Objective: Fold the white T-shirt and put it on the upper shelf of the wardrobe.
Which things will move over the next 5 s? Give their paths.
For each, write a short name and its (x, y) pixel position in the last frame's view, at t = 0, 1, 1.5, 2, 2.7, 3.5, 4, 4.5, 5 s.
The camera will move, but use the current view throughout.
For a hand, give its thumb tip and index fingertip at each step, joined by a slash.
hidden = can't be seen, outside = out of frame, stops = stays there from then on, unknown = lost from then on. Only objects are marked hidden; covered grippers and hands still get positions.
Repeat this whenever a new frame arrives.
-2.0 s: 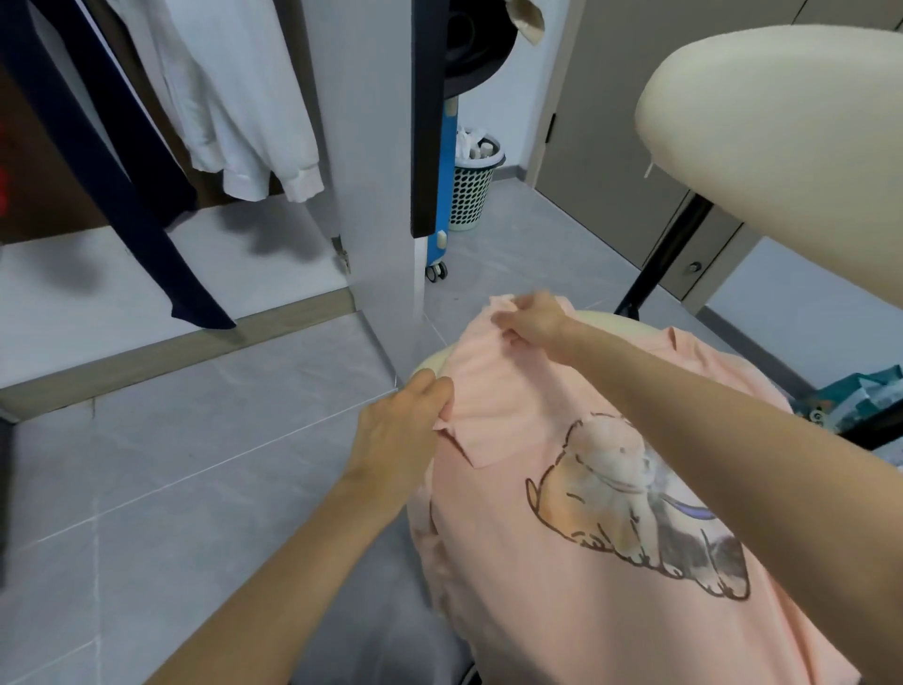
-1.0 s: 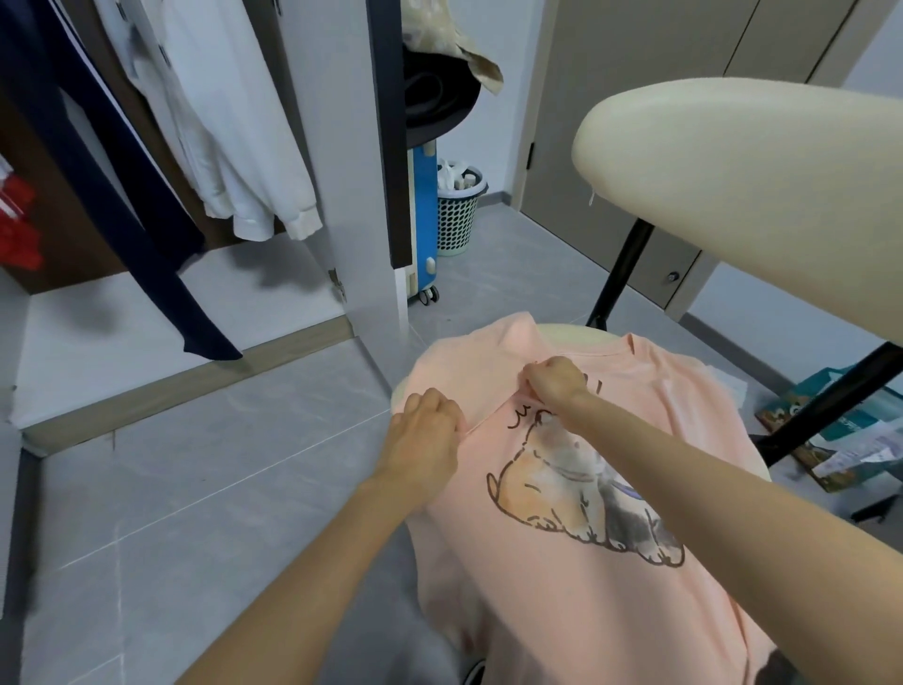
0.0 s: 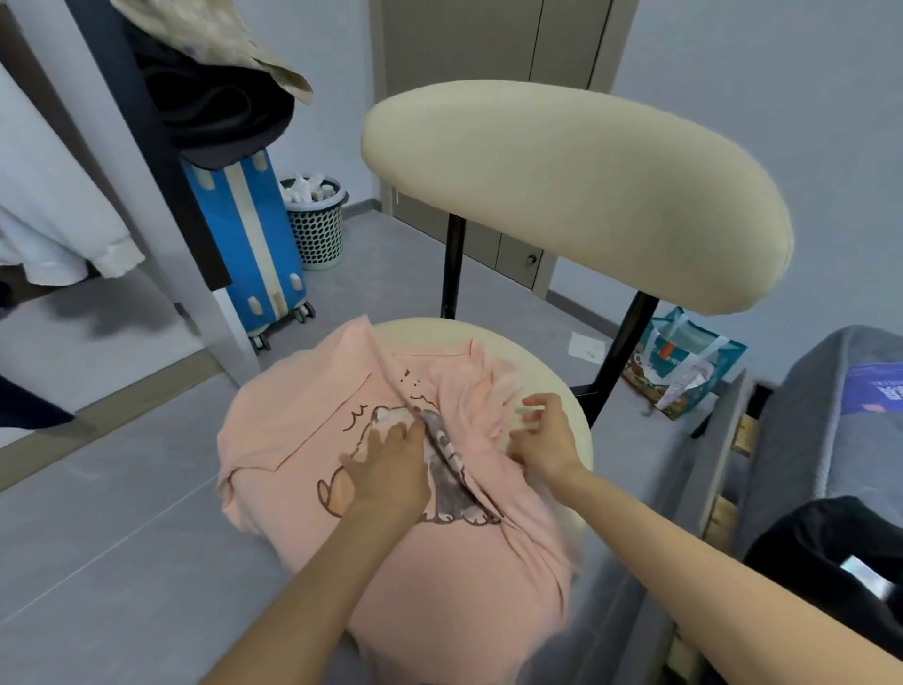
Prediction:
pale pink T-shirt with cartoon animal print: (416, 530) (428, 520) (427, 523) (425, 522) (428, 527) (414, 525) (416, 511) (417, 504) (424, 500)
left hand: (416, 465)/(416, 416) (423, 483)/(455, 414) (425, 480)/(455, 416) (427, 482)/(456, 415) (424, 469)/(447, 425) (419, 470)/(421, 425) (410, 418)/(428, 380) (411, 389)/(425, 367) (350, 381)/(338, 322)
right hand: (524, 439)/(522, 404) (599, 375)/(600, 369) (597, 399)/(595, 402) (608, 464)/(567, 471) (539, 396)/(541, 392) (532, 484)/(514, 484) (548, 390)/(545, 381) (495, 397)/(485, 375) (486, 392)/(483, 319)

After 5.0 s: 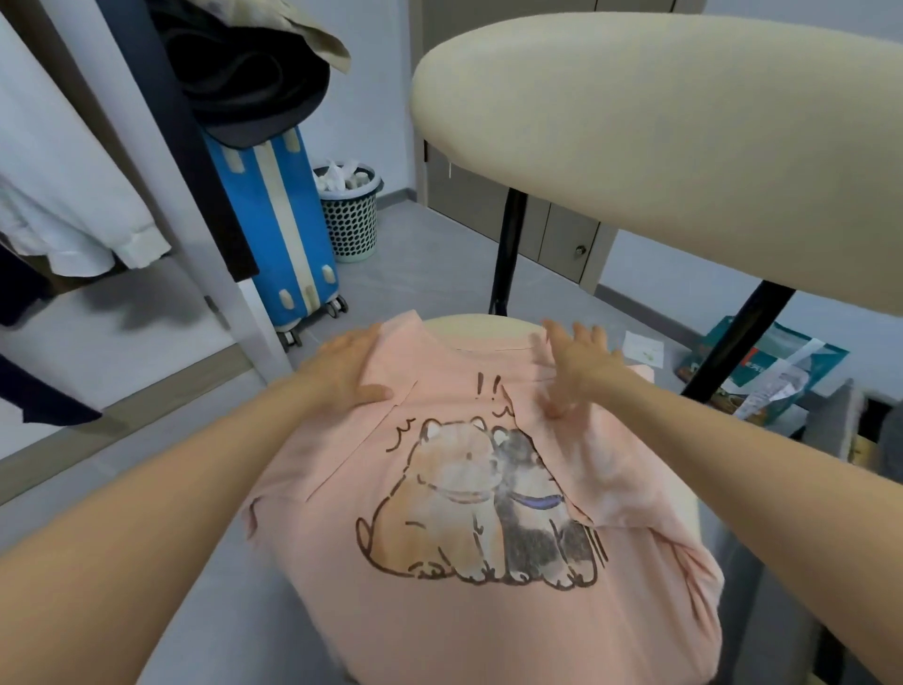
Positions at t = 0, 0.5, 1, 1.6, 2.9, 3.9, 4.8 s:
pale pink T-shirt with cartoon animal print: (480, 537) (484, 528) (479, 522) (494, 499) (485, 558) (484, 560) (479, 547)
left hand: (392, 389)/(378, 319) (409, 390)/(388, 333) (353, 347)/(362, 347) (371, 329)/(374, 306) (529, 518)/(524, 461) (300, 455)/(268, 424) (614, 622)/(592, 532)
right hand: (555, 405)/(549, 316) (549, 416)/(575, 364) (615, 356)/(601, 349) (648, 339)/(637, 315) (643, 435)/(644, 451) (481, 516)/(467, 474) outside/(700, 603)

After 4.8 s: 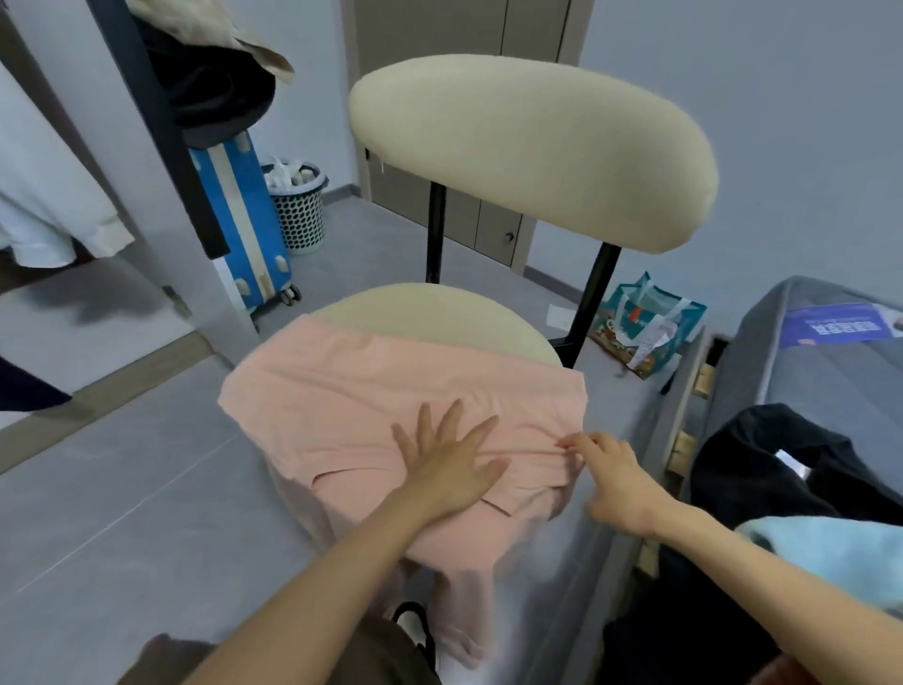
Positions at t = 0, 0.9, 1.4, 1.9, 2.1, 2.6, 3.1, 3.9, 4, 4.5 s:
pale pink T-shirt with cartoon animal print: (416, 431) (422, 442) (429, 435) (427, 436) (425, 433) (419, 388) (425, 405) (430, 429) stops
left hand: (503, 459)/(492, 414) (513, 521)/(503, 512) (437, 427)/(452, 411) (363, 357)/(394, 318) (363, 349)/(378, 330) (301, 302)/(312, 264) (284, 310)/(303, 294) (291, 504)/(323, 437) (288, 517)/(321, 444) (375, 422)/(376, 390)
right hand: (590, 500)/(561, 449) (582, 493)/(582, 479) (547, 412)/(536, 384) (509, 372)/(516, 359) (511, 366)/(513, 364) (514, 283)/(503, 275) (517, 310)/(512, 298) (551, 474)/(564, 476) (557, 478)/(560, 469) (450, 465)/(463, 419)

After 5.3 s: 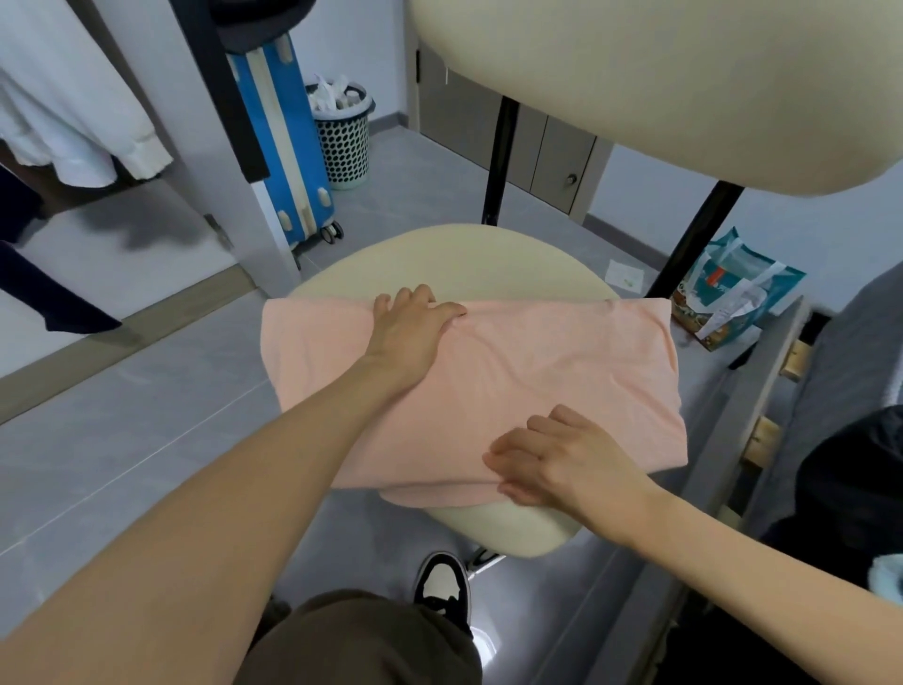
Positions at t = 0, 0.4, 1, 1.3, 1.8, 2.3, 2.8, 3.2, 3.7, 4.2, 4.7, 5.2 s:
pale pink T-shirt with cartoon animal print: (480, 395) (484, 401) (518, 441) (523, 450) (529, 455) (585, 490) hidden hidden (469, 356) (478, 302) (481, 328) (482, 312)
left hand: (444, 312)/(463, 301) (427, 317)/(446, 305) (450, 415)/(421, 369) (435, 461)/(412, 441) (423, 461)/(413, 471) (470, 426)/(455, 407) unknown
right hand: (501, 494)/(494, 468) (537, 478)/(531, 470) (605, 455)/(624, 431) (554, 538)/(563, 528) (567, 558)/(567, 536) (701, 520)/(785, 416) unknown

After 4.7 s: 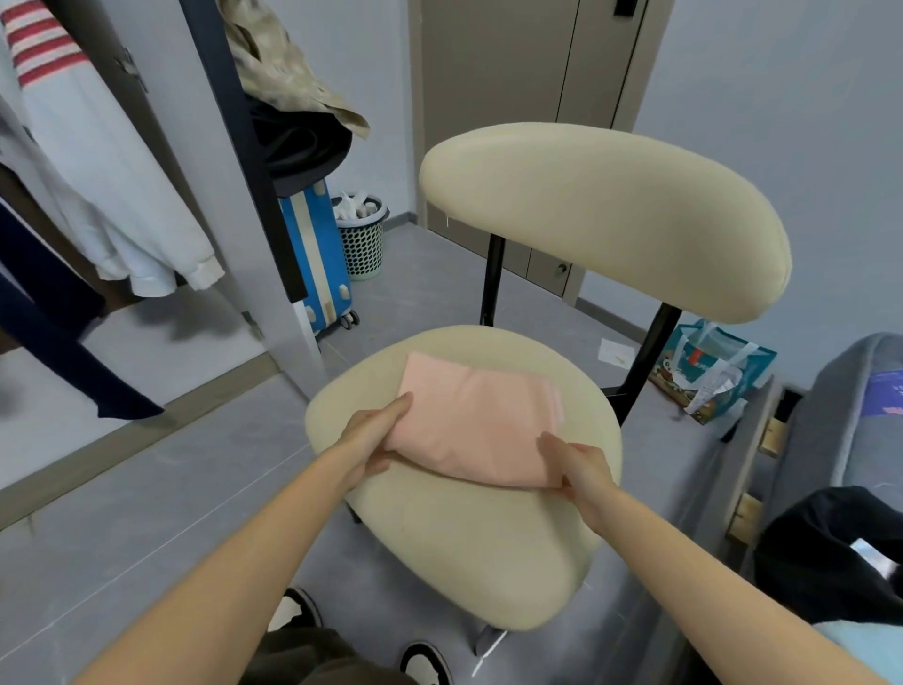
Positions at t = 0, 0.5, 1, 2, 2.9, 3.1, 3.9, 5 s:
pale pink T-shirt with cartoon animal print: (477, 424) (477, 412) (474, 410) (472, 413) (198, 256) outside hidden hidden
left hand: (410, 394)/(403, 414) (432, 354)/(423, 347) (436, 372)/(450, 344) (437, 385)/(422, 361) (73, 190)/(79, 186) outside unknown
right hand: (539, 439)/(550, 454) (526, 388)/(532, 390) (508, 400)/(512, 362) (498, 403)/(526, 387) (244, 181)/(289, 155) outside unknown

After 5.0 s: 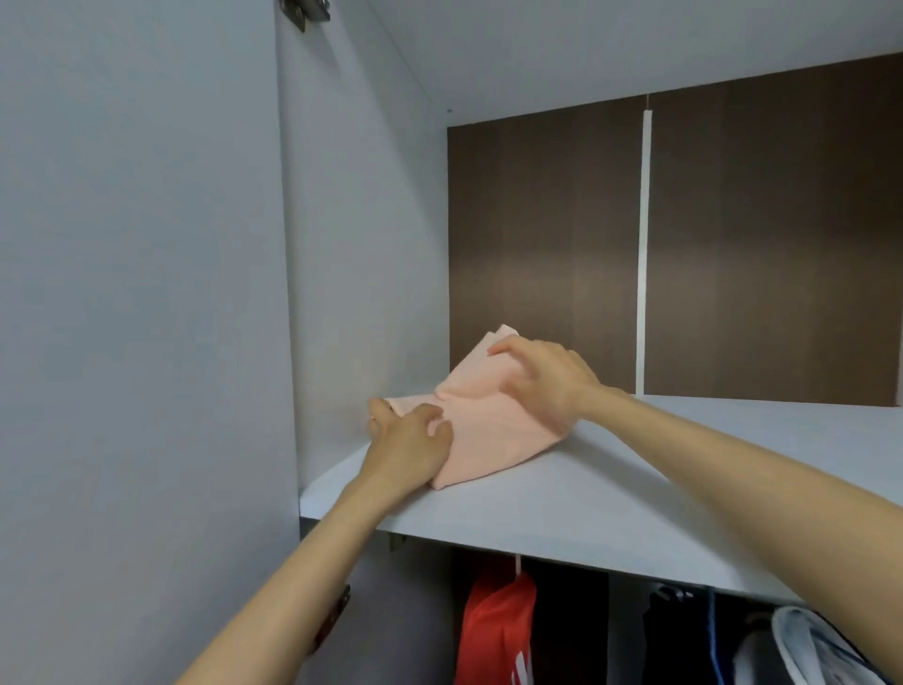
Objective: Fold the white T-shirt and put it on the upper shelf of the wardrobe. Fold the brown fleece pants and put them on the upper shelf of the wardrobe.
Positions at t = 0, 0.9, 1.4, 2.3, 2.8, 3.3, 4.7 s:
pale pink T-shirt with cartoon animal print: (480, 417) (462, 419) (453, 416) (470, 438) (470, 438) (470, 438) hidden
left hand: (443, 418)/(440, 406) (467, 453)/(453, 422) (460, 436)/(438, 417) (455, 438)/(457, 393) unknown
right hand: (507, 376)/(492, 349) (482, 421)/(465, 412) (476, 414)/(453, 407) (573, 441)/(540, 412) unknown

